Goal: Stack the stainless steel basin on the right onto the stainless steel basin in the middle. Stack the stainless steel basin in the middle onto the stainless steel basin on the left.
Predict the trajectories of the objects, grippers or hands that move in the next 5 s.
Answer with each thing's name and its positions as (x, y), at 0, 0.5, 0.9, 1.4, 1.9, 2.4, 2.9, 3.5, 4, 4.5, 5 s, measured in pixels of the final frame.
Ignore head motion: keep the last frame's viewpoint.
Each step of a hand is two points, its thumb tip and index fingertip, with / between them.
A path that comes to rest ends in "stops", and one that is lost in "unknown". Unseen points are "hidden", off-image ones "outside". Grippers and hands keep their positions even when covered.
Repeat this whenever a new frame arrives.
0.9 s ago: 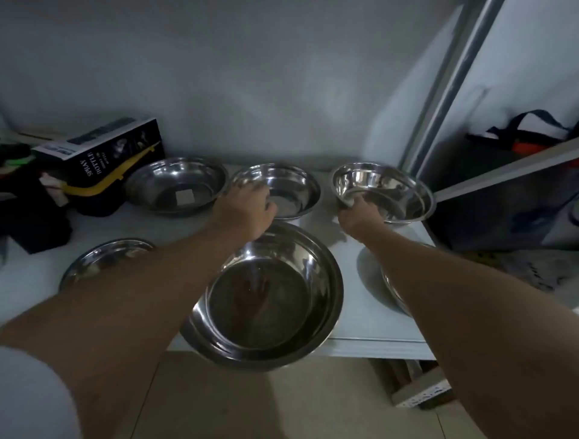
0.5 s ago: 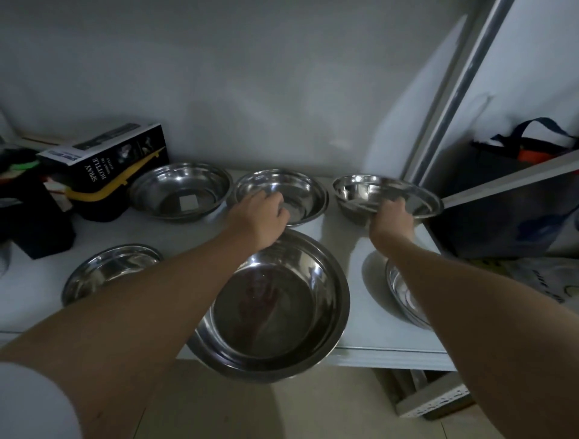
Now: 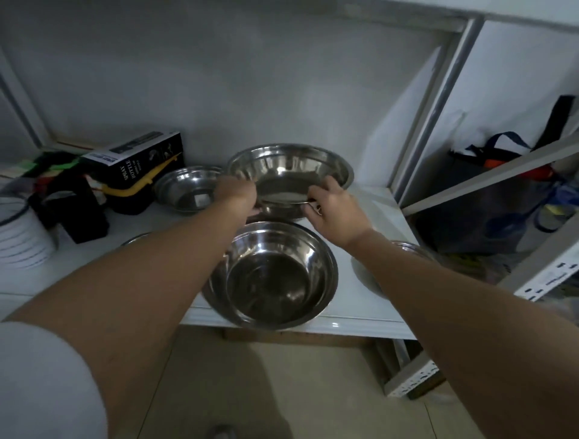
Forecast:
large steel basin: (289, 179) (267, 256) (270, 272) (270, 289) stops
medium steel basin: (283, 195) (283, 195) (283, 195) (283, 195) (281, 196) (307, 166) (281, 168) (274, 196) (272, 178) (275, 175) (276, 257)
steel basin with white sticker: (189, 189) (189, 189) (189, 189) (189, 189) (198, 189) (261, 194) (274, 207) hidden hidden hidden hidden
left hand: (252, 180)/(246, 182) (214, 236)/(212, 241) (211, 257)/(204, 249) (205, 209)/(198, 204) (197, 208)/(190, 211) (252, 209)/(252, 213) (237, 167)/(236, 175) (242, 195)/(234, 200) (232, 186)/(229, 187) (224, 172)/(218, 171) (222, 257)/(220, 253)
right hand: (301, 205)/(304, 199) (324, 238)/(324, 238) (320, 255)/(326, 248) (312, 210)/(315, 214) (304, 216)/(304, 213) (334, 192)/(333, 186) (312, 188)/(319, 174) (306, 209)/(308, 205) (311, 185)/(310, 184) (331, 174)/(333, 177) (335, 251)/(340, 251)

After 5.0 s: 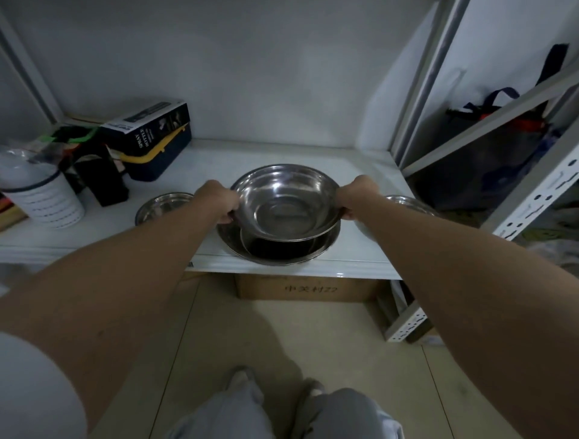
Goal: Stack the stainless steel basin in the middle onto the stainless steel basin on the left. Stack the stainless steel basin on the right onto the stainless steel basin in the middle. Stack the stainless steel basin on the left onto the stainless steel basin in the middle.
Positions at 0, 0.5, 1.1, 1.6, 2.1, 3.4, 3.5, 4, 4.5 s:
medium steel basin: (285, 203) (278, 221) (275, 210) stops
small steel basin with red label: (405, 206) (405, 206) (404, 221) (403, 216) (336, 165) (282, 204) stops
small plain steel basin: (165, 209) (165, 209) (165, 209) (165, 209) hidden (170, 213) (170, 214) (169, 160) (271, 167)
left hand: (237, 208)/(235, 205) (222, 215)/(221, 218) (352, 195)/(350, 192) (375, 207)/(367, 203) (301, 155)/(298, 153) (153, 204)/(149, 200) (152, 207)/(148, 204) (146, 151)/(146, 148) (238, 163)/(247, 156)
right hand: (337, 200)/(342, 199) (335, 218)/(336, 210) (407, 201)/(413, 204) (423, 205)/(430, 211) (373, 163)/(372, 169) (186, 197)/(192, 192) (184, 201)/(188, 202) (192, 145)/(194, 149) (296, 158)/(296, 158)

